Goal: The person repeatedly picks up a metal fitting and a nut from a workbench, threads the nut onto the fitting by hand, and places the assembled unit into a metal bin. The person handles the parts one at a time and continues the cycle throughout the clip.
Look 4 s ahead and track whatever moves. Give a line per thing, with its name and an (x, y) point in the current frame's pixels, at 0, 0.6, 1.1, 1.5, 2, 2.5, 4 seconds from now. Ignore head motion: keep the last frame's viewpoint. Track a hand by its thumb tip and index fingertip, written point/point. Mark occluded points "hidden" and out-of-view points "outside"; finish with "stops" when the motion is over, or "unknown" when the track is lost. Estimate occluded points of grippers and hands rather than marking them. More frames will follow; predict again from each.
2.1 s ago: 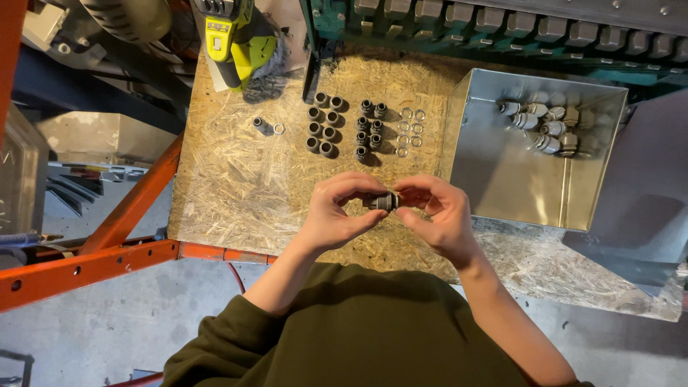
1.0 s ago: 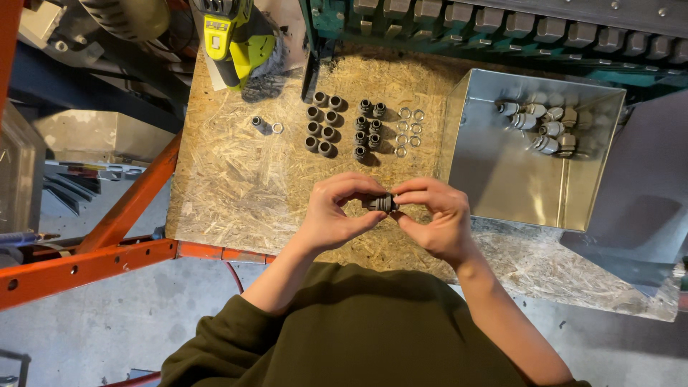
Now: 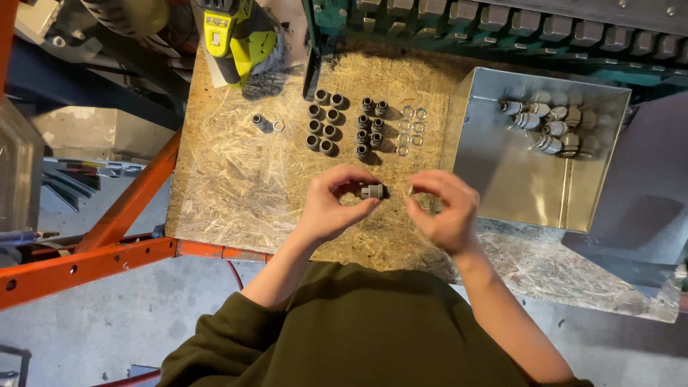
gray threaded fitting body: (372, 191) (343, 191) (353, 180) (371, 180) (380, 159) stops
thin silver locknut: (411, 190) (416, 156) stops
left hand: (380, 203)/(374, 180) (350, 200)/(348, 181) (359, 190)/(353, 173) (360, 180)/(361, 165) (327, 195)/(329, 187) (330, 192)/(333, 184) (359, 193)/(362, 180)
right hand: (401, 200)/(407, 186) (415, 162)/(420, 158) (378, 188)/(374, 170) (372, 190)/(374, 172) (374, 169)/(385, 155) (391, 172)/(398, 153) (454, 154)/(478, 129)

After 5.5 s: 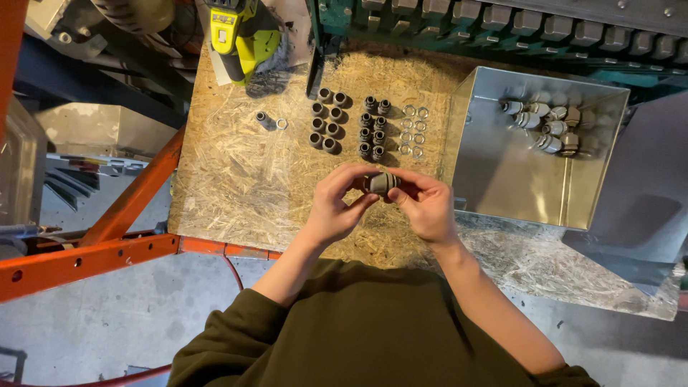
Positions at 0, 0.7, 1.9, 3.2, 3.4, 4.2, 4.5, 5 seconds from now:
gray threaded fitting body: (389, 183) (387, 186) (388, 187) (397, 184) (399, 186) (377, 193) stops
gray domed cap nut: (376, 184) (373, 185) (374, 185) (310, 160) (314, 153) stops
thin silver locknut: (397, 182) (392, 186) (393, 187) (409, 184) (411, 186) (390, 193) stops
left hand: (379, 192)/(378, 170) (372, 185)/(371, 178) (377, 187)/(372, 182) (318, 169)/(307, 154) (318, 163)/(308, 144) (383, 201)/(379, 182) stops
right hand: (383, 190)/(388, 169) (378, 192)/(388, 175) (379, 193)/(389, 177) (397, 193)/(406, 175) (398, 194)/(408, 176) (380, 201)/(386, 185) stops

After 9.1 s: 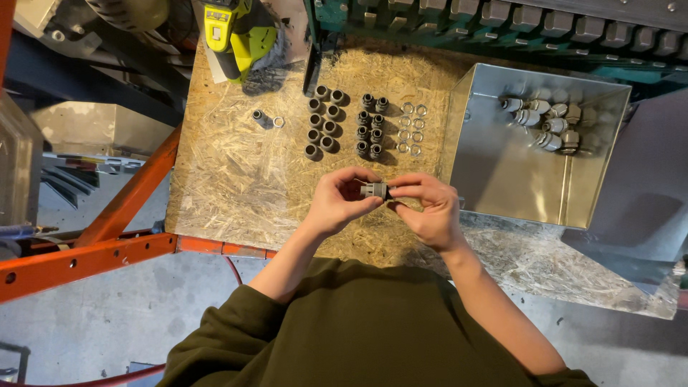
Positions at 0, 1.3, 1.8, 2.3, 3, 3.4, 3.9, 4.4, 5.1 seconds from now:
gray threaded fitting body: (374, 190) (358, 165) stops
thin silver locknut: (390, 193) (406, 182) (405, 166) stops
gray threaded fitting body: (546, 140) (546, 140) (546, 140) (546, 140) (545, 140) (546, 139) (412, 164) (376, 187) (381, 187)
gray domed cap nut: (555, 142) (555, 142) (555, 142) (555, 142) hidden hidden (422, 168) (387, 189) (377, 185)
thin silver locknut: (542, 138) (542, 138) (542, 138) (542, 138) (540, 139) (541, 138) (408, 162) (371, 186) (384, 188)
left hand: (382, 203)/(376, 182) (364, 173)/(352, 149) (341, 208)/(331, 183) (332, 206)/(329, 189) (340, 186)/(340, 172) (342, 184)/(343, 173) (370, 186)/(368, 158) (376, 196)/(374, 173) (391, 208)/(369, 177)
right hand: (386, 203)/(388, 191) (398, 187)/(407, 175) (394, 169)/(402, 159) (397, 167)/(400, 161) (533, 157)/(544, 140) (526, 152)/(542, 144) (401, 181)/(410, 159) (377, 199)/(385, 174) (389, 187)/(388, 174)

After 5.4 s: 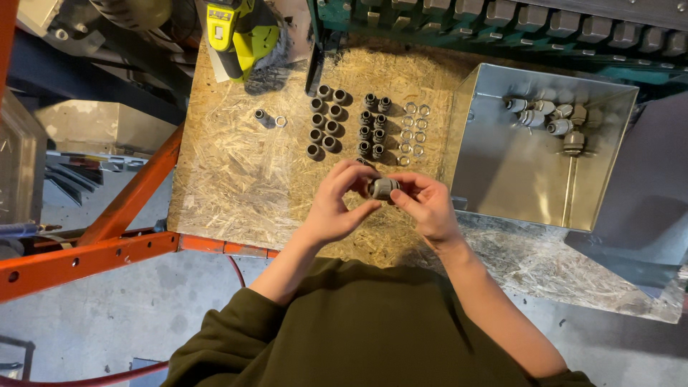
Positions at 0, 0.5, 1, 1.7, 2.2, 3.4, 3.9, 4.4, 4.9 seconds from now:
gray domed cap nut: (381, 188) (379, 188) (379, 192) (380, 189) (379, 187) (325, 161) (332, 153) stops
thin silver locknut: (389, 188) (397, 189) (396, 190) (396, 190) (399, 187) (412, 188) stops
left hand: (387, 204)/(380, 175) (381, 193)/(378, 180) (386, 207)/(381, 173) (385, 191)/(375, 195) (384, 202)/(381, 178) (330, 169)/(323, 157) (337, 167)/(329, 148) (319, 125)/(309, 98) (323, 134)/(319, 108)
right hand: (387, 190)/(387, 175) (383, 198)/(390, 180) (383, 197)/(391, 180) (382, 198)/(390, 181) (385, 196)/(392, 178) (401, 196)/(410, 180) stops

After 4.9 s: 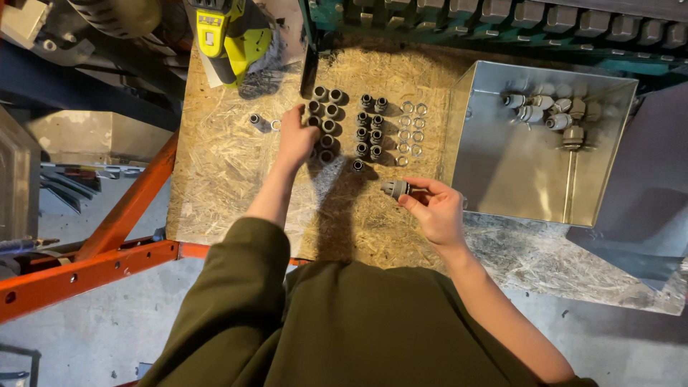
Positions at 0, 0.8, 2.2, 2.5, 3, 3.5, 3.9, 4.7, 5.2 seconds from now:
gray threaded fitting body: (394, 189) (381, 201) (378, 199) (378, 200) (378, 199) (379, 199) (378, 200) (378, 201) (355, 187)
thin silver locknut: (407, 189) (391, 201) (393, 201) (393, 201) (394, 201) (394, 203) (395, 202) (395, 206) (416, 196)
left hand: (318, 137)/(312, 110) (383, 191)/(383, 192) (386, 211)/(382, 189) (386, 210)/(382, 188) (387, 210)/(384, 188) (388, 212)/(383, 189) (386, 213)/(383, 191) (385, 214)/(382, 192) (362, 198)/(358, 176)
right hand: (397, 197)/(405, 181) (388, 206)/(393, 191) (389, 212)/(393, 194) (388, 213)/(394, 192) (389, 214)/(392, 194) (393, 213)/(393, 205) (390, 214)/(395, 194) (389, 216)/(394, 198) (406, 201)/(414, 188)

